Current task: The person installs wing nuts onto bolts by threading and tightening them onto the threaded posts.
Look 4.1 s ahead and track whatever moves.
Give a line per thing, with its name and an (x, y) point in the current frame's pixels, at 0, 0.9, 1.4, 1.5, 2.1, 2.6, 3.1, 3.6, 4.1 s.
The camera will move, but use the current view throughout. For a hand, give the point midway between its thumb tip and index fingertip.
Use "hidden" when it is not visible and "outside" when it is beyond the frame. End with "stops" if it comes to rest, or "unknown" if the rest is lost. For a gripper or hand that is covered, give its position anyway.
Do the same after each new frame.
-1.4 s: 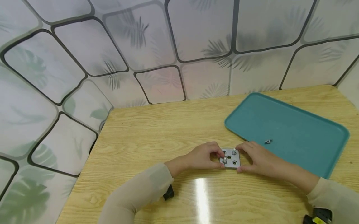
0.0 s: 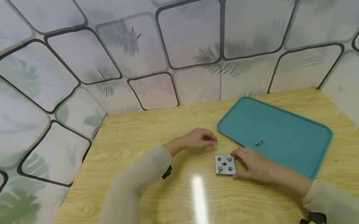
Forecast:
silver wing nut: (259, 144) (259, 144) (259, 144) (259, 144) (258, 144) (252, 141) (240, 143) (235, 154) (234, 161)
left hand: (216, 142) (240, 133) (257, 141) (259, 142) (258, 146) (251, 143) (240, 144) (234, 154) (234, 161)
right hand: (230, 165) (234, 171) stops

